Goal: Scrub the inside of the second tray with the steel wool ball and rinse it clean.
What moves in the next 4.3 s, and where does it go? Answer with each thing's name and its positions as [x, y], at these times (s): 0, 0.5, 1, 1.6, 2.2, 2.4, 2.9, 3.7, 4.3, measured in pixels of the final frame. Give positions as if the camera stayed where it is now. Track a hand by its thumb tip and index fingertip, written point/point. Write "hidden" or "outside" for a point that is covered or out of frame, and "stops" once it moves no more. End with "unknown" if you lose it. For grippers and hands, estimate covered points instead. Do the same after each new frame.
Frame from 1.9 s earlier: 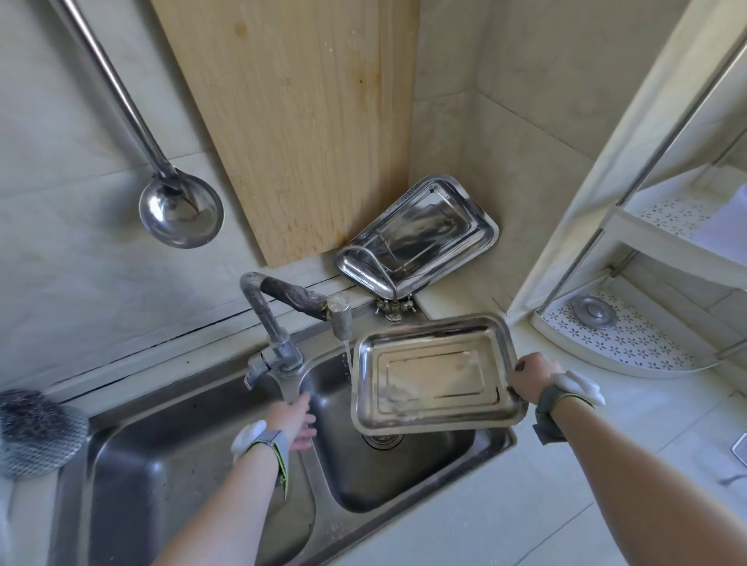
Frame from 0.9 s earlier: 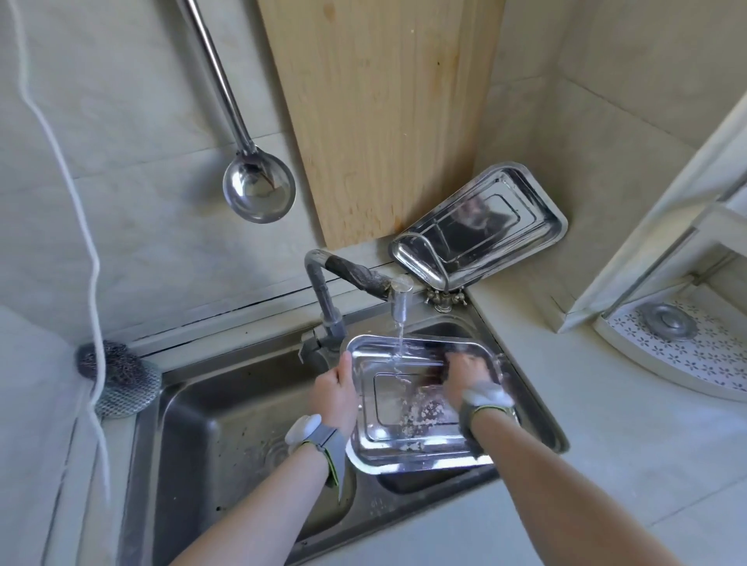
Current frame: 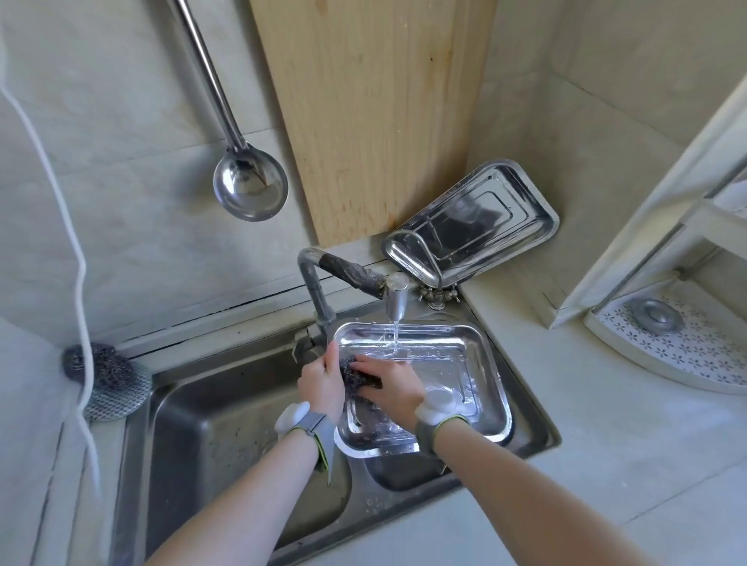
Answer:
stainless steel tray: [420, 389] [403, 380] [427, 384] [426, 389] [415, 369] [421, 380] [436, 375] [426, 386] [429, 372]
steel wool ball: [356, 376] [405, 377] [359, 367] [359, 375] [422, 397] [433, 356] [381, 358] [353, 379] [377, 381]
left hand: [334, 340]/[328, 380] [322, 340]/[320, 379] [341, 336]/[337, 378] [341, 340]/[341, 380] [336, 331]/[323, 372] [340, 335]/[330, 376] [345, 335]/[342, 376] [343, 342]/[341, 384] [360, 333]/[368, 356]
right hand: [364, 388]/[354, 362] [417, 379]/[402, 359] [381, 366]/[352, 357] [380, 366]/[355, 358] [437, 396]/[414, 383] [441, 351]/[433, 330] [390, 366]/[379, 351] [375, 392]/[356, 378] [377, 403]/[362, 381]

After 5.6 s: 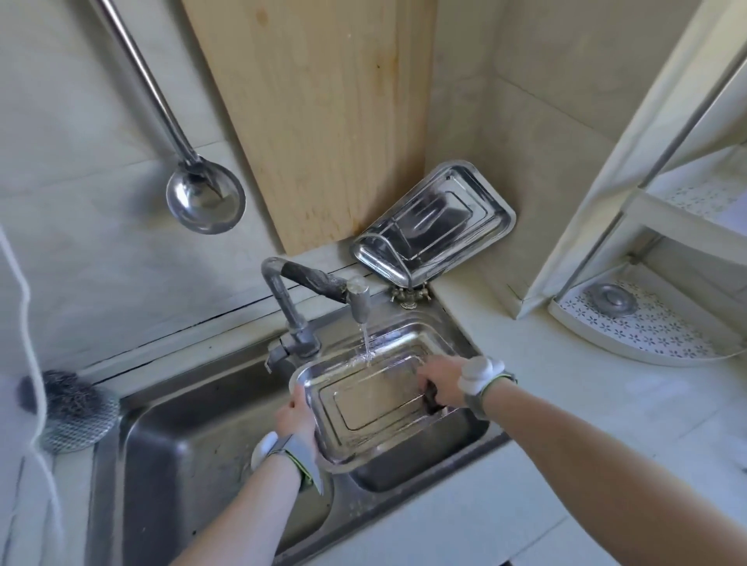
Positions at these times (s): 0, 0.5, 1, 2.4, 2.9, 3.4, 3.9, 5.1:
stainless steel tray: [379, 394] [380, 400] [375, 404] [359, 399] [381, 386] [399, 398] [384, 404] [372, 395]
steel wool ball: [431, 397] [375, 331] [376, 333] [382, 347] [452, 376] [383, 325] hidden [376, 323]
left hand: [296, 379]/[315, 412] [342, 349]/[341, 348] [344, 359]/[343, 370] [327, 357]/[335, 346] [312, 364]/[319, 366] [370, 352]/[368, 347] [349, 356]/[353, 359] [348, 349]/[356, 355]
right hand: [438, 396]/[423, 396] [368, 341]/[366, 314] [371, 346]/[375, 328] [377, 358]/[375, 344] [441, 359]/[452, 362] [392, 324]/[381, 318] [410, 329]/[396, 310] [379, 326]/[371, 303]

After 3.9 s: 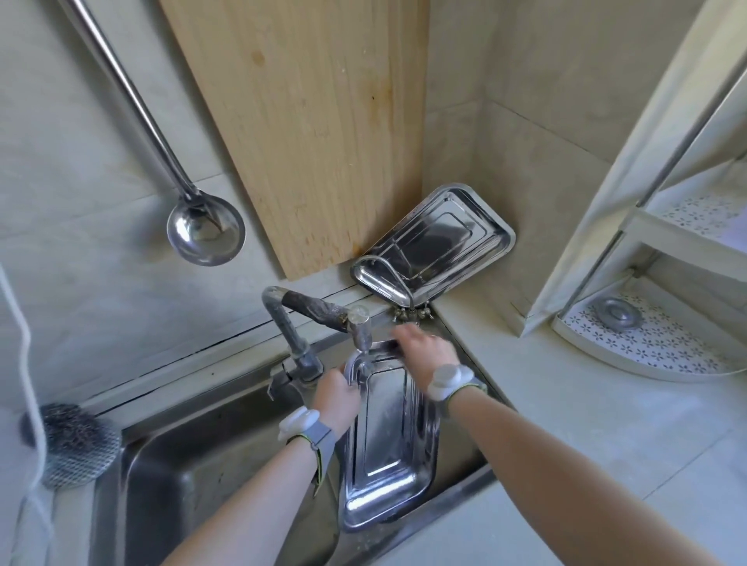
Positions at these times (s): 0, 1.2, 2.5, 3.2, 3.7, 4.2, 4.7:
stainless steel tray: [389, 432] [377, 423] [392, 429] [376, 420] [377, 415] [371, 416] [374, 397]
steel wool ball: hidden [378, 348] [360, 355] [369, 359] [386, 357] [383, 363] [439, 406]
left hand: [352, 383]/[356, 386] [351, 376]/[359, 382] [349, 365]/[345, 372] [342, 372]/[341, 377] [335, 369]/[335, 379] [337, 374]/[336, 386] [306, 373]/[308, 395]
right hand: [413, 352]/[399, 333] [382, 351]/[373, 328] [356, 354]/[359, 336] [362, 361]/[369, 352] [380, 367]/[383, 350] [384, 369]/[382, 350] [435, 386]/[447, 394]

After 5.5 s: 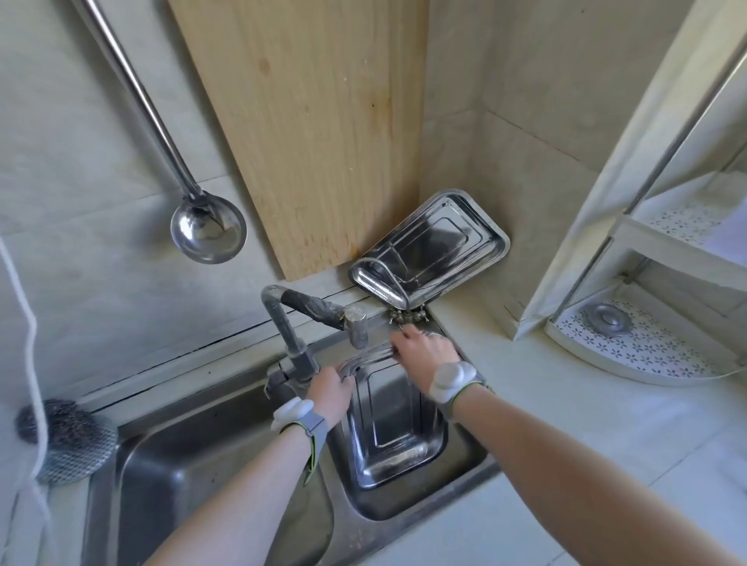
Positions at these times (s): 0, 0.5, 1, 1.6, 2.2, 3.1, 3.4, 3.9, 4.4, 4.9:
stainless steel tray: [391, 411] [393, 421] [381, 418] [373, 425] [387, 402] [397, 362] [426, 388] [370, 398] [399, 360] [406, 406]
steel wool ball: [394, 381] [366, 362] [388, 352] [406, 365] [424, 378] [482, 350] [506, 366] [443, 448] [487, 343] [492, 381]
left hand: [349, 375]/[344, 383] [357, 372]/[367, 371] [356, 372]/[367, 364] [346, 374]/[360, 369] [343, 385]/[348, 375] [346, 395]/[333, 407] [365, 425]/[359, 432] [315, 349]/[300, 371] [305, 368]/[342, 411] [316, 438]/[331, 429]
right hand: [402, 353]/[397, 343] [364, 368]/[364, 345] [391, 350]/[383, 326] [402, 355]/[395, 337] [415, 360]/[418, 356] [472, 347]/[479, 342] [485, 354]/[504, 358] [434, 437]/[447, 448] [479, 343]/[475, 344] [485, 391]/[478, 360]

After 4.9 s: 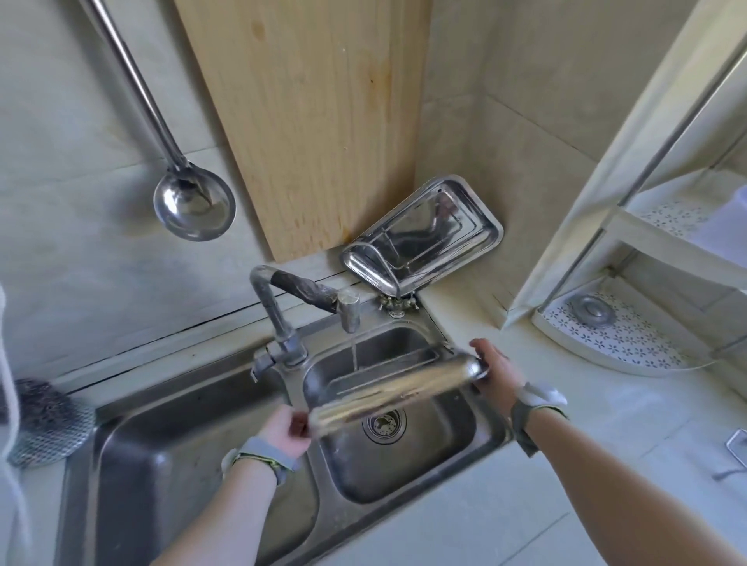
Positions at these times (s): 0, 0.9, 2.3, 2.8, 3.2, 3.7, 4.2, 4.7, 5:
stainless steel tray: [394, 391] [375, 398] [354, 385] [405, 377] [385, 392] [375, 397] [368, 382] [372, 389] [380, 394]
steel wool ball: [480, 368] [372, 340] [430, 371] [432, 302] [428, 318] [423, 337] [418, 356] hidden hidden
left hand: [303, 422]/[319, 413] [322, 343]/[327, 376] [268, 347]/[275, 393] [326, 354]/[326, 345] [342, 313]/[361, 341] [330, 320]/[352, 350] [299, 328]/[322, 350] [315, 316]/[319, 354] [330, 325]/[329, 340]
right hand: [473, 378]/[467, 347] [381, 323]/[374, 328] [437, 364]/[425, 371] [417, 290]/[422, 312] [352, 327]/[350, 313] [422, 321]/[426, 303] [424, 327]/[409, 335] [359, 319]/[355, 310] [355, 316]/[346, 309]

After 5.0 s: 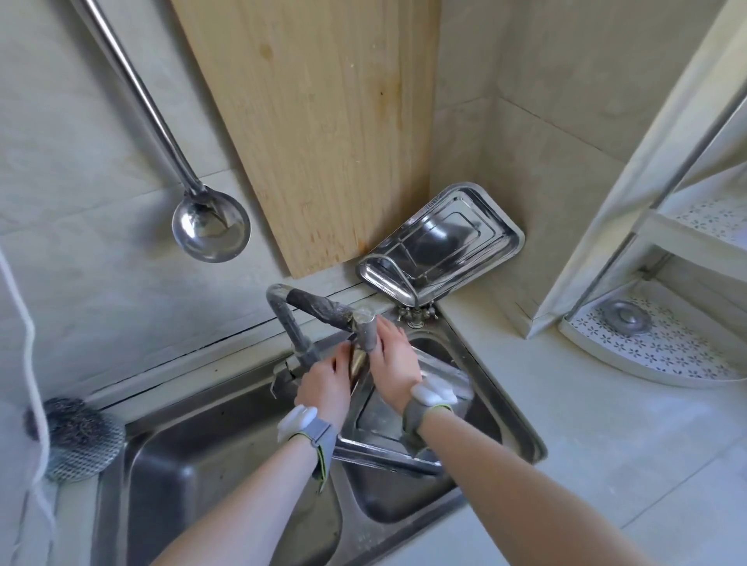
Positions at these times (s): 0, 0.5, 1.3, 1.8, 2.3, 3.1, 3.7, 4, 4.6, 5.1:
stainless steel tray: [399, 411] [386, 397] [409, 400] [410, 409] [400, 392] [383, 395] [401, 392] [387, 397] [414, 392] [403, 403]
left hand: [347, 341]/[346, 355] [308, 343]/[317, 379] [361, 340]/[365, 366] [357, 344]/[369, 365] [349, 338]/[346, 378] [298, 350]/[320, 386] [314, 351]/[336, 384] [303, 357]/[325, 390] [318, 349]/[338, 383] [315, 356]/[335, 389]
right hand: [371, 331]/[362, 324] [420, 342]/[418, 328] [391, 320]/[400, 344] [365, 354]/[360, 340] [395, 299]/[393, 325] [403, 387]/[404, 358] [397, 346]/[407, 323] [442, 359]/[454, 342] [353, 356]/[353, 326] [377, 343]/[380, 319]

